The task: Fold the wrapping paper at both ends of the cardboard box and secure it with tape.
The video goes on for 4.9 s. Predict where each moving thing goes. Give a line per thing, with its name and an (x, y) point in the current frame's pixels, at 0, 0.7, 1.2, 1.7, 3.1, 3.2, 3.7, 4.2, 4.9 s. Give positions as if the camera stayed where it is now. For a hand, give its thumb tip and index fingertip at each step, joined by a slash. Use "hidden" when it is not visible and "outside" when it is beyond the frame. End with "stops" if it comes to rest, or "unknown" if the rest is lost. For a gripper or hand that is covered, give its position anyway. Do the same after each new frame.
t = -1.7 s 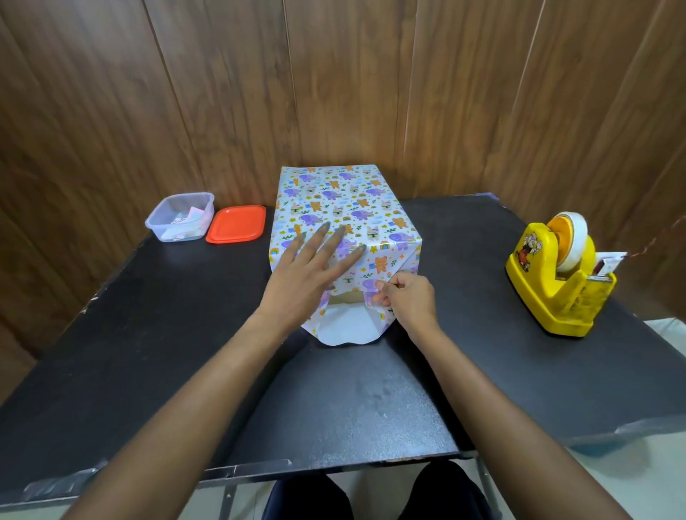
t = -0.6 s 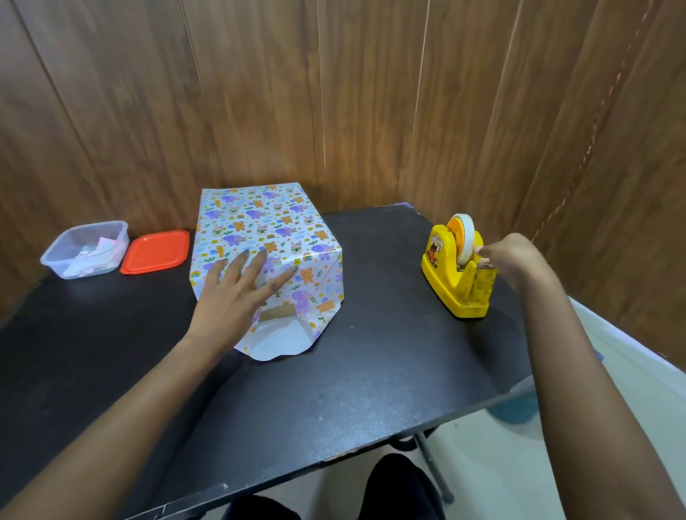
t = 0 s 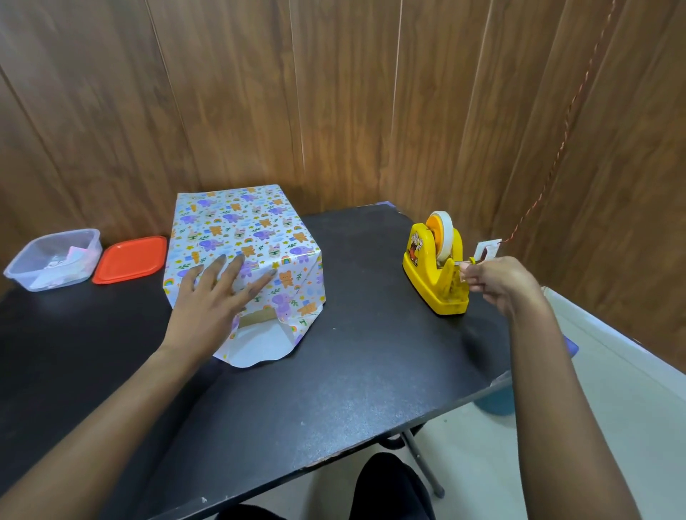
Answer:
left hand: (227, 318)/(266, 269) (225, 317)/(267, 263) (224, 321)/(263, 271) (224, 318)/(262, 270) (230, 315)/(260, 266) (231, 314)/(260, 266) (233, 314)/(260, 265) (221, 306)/(231, 260) (210, 298)/(229, 264)
right hand: (458, 270)/(457, 274) (446, 280)/(444, 284) (308, 285)/(308, 296) (292, 283)/(305, 288) (460, 268)/(459, 276) (458, 267)/(458, 273) (456, 275)/(452, 271) (328, 302)/(328, 304) (231, 308)/(224, 310)

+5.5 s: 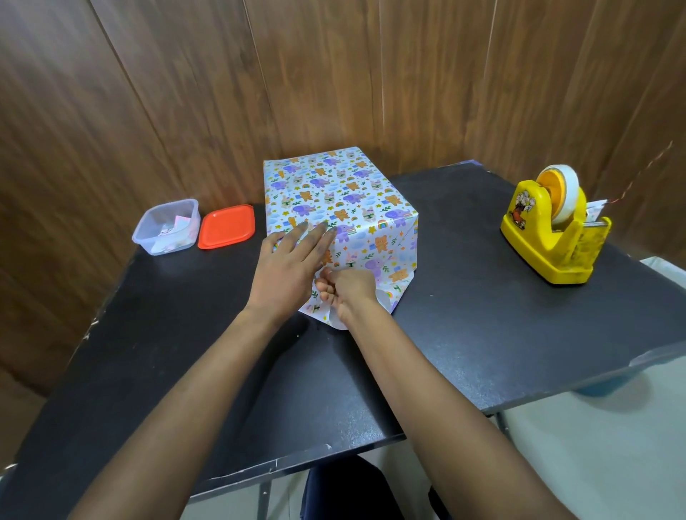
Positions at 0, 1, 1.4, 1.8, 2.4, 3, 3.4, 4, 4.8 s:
box wrapped in animal-print paper: (338, 215) (339, 214) (340, 219) (345, 208) (336, 223) (341, 229) (339, 225) (334, 225) (320, 226)
left hand: (307, 261)/(328, 228) (322, 261)/(325, 228) (293, 222)/(285, 208) (284, 231)/(296, 219) (315, 293)/(330, 282) (294, 254)/(307, 267) (290, 259)/(296, 258) (267, 255)/(276, 261) (240, 270)/(246, 254)
right hand: (331, 277)/(324, 274) (336, 264)/(355, 285) (425, 237)/(416, 258) (442, 164)/(414, 185) (348, 225)/(331, 217) (427, 205)/(433, 230) (409, 211)/(406, 224) (404, 213)/(399, 224) (336, 216)/(354, 227)

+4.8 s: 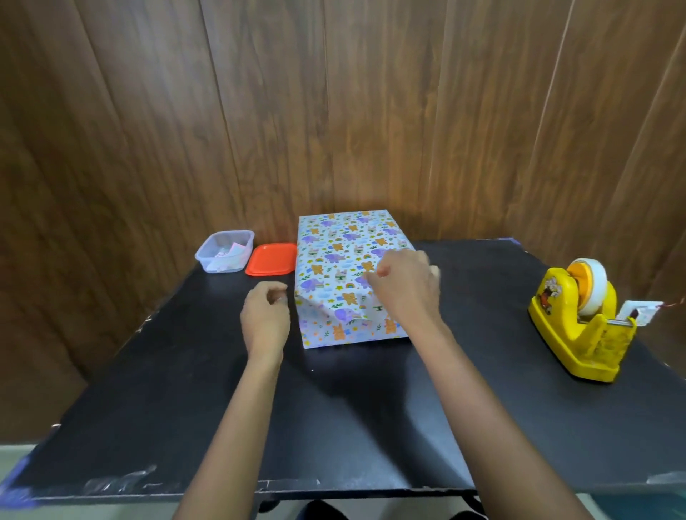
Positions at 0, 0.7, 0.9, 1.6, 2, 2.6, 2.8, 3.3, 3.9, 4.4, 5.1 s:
box wrapped in animal-print paper: (352, 274) (359, 270) (361, 271) (359, 276) (366, 272) (368, 271) (365, 271) (364, 272) (364, 274) (368, 279) (369, 279)
left hand: (277, 299)/(285, 287) (288, 304)/(308, 289) (292, 302)/(305, 294) (292, 290)/(307, 312) (317, 294)/(322, 296) (334, 300)/(319, 308) (325, 295)/(322, 301) (342, 254)/(338, 256) (351, 250)/(346, 235) (355, 269)/(359, 251) (349, 289)/(324, 269)
right hand: (367, 268)/(381, 281) (327, 331)/(318, 320) (307, 293)/(305, 288) (425, 280)/(420, 304) (426, 285)/(428, 293) (418, 277)/(419, 291) (418, 282)/(419, 287) (394, 249)/(395, 248) (359, 247)/(357, 233) (372, 263)/(362, 250) (405, 278)/(416, 262)

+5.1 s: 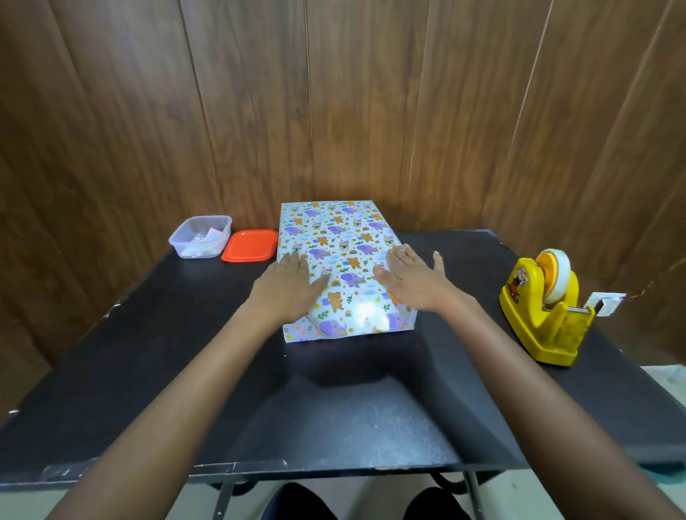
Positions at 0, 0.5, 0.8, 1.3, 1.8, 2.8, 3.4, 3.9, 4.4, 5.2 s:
left hand: (323, 276)/(299, 256) (308, 286)/(298, 282) (310, 286)/(297, 281) (303, 289)/(302, 302) (278, 281)/(283, 289) (318, 311)/(314, 322) (314, 319)/(293, 296) (328, 292)/(364, 280) (322, 293)/(367, 281) (318, 299)/(364, 283)
right hand: (379, 266)/(391, 250) (406, 282)/(411, 278) (398, 276)/(401, 291) (403, 277)/(397, 283) (405, 275)/(401, 286) (384, 309)/(386, 315) (381, 305)/(381, 316) (382, 305)/(384, 311) (471, 276)/(464, 280) (574, 319)/(574, 325)

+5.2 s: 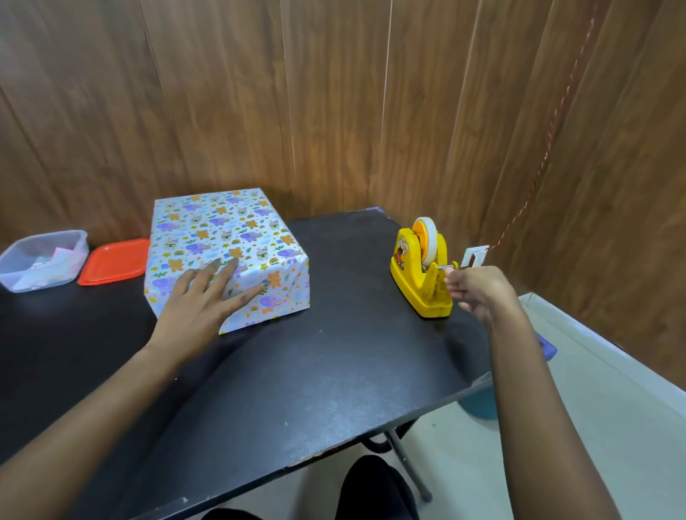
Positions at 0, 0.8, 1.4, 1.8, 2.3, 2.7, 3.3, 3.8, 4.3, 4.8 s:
left hand: (208, 307)/(256, 280) (203, 305)/(256, 276) (207, 307)/(258, 278) (205, 308)/(257, 279) (211, 307)/(259, 274) (208, 313)/(262, 273) (208, 309)/(256, 276) (218, 311)/(253, 268) (186, 305)/(207, 270) (170, 308)/(210, 274)
right hand: (444, 275)/(444, 280) (421, 289)/(418, 294) (285, 286)/(290, 297) (282, 284)/(298, 297) (347, 265)/(355, 277) (440, 253)/(448, 255) (442, 272)/(440, 276) (431, 306)/(428, 303) (229, 323)/(230, 325) (190, 329)/(185, 324)

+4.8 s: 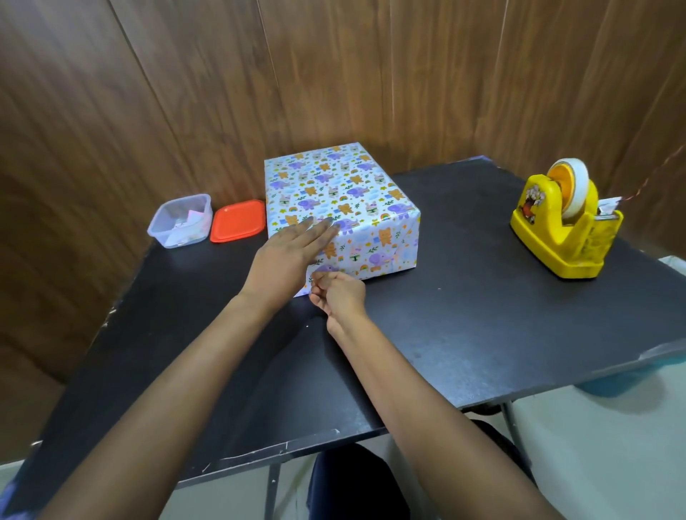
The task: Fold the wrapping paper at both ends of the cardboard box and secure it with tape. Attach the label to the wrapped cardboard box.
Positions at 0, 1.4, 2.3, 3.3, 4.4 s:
box wrapped in animal-print paper: (339, 212) (338, 211) (337, 209) (360, 223) (360, 223)
left hand: (296, 262)/(331, 229) (300, 259)/(331, 229) (320, 250)/(322, 218) (279, 222)/(271, 220) (179, 274)/(193, 264)
right hand: (315, 281)/(314, 277) (317, 274)/(331, 284) (326, 255)/(347, 273) (424, 187)/(420, 184) (236, 256)/(232, 247)

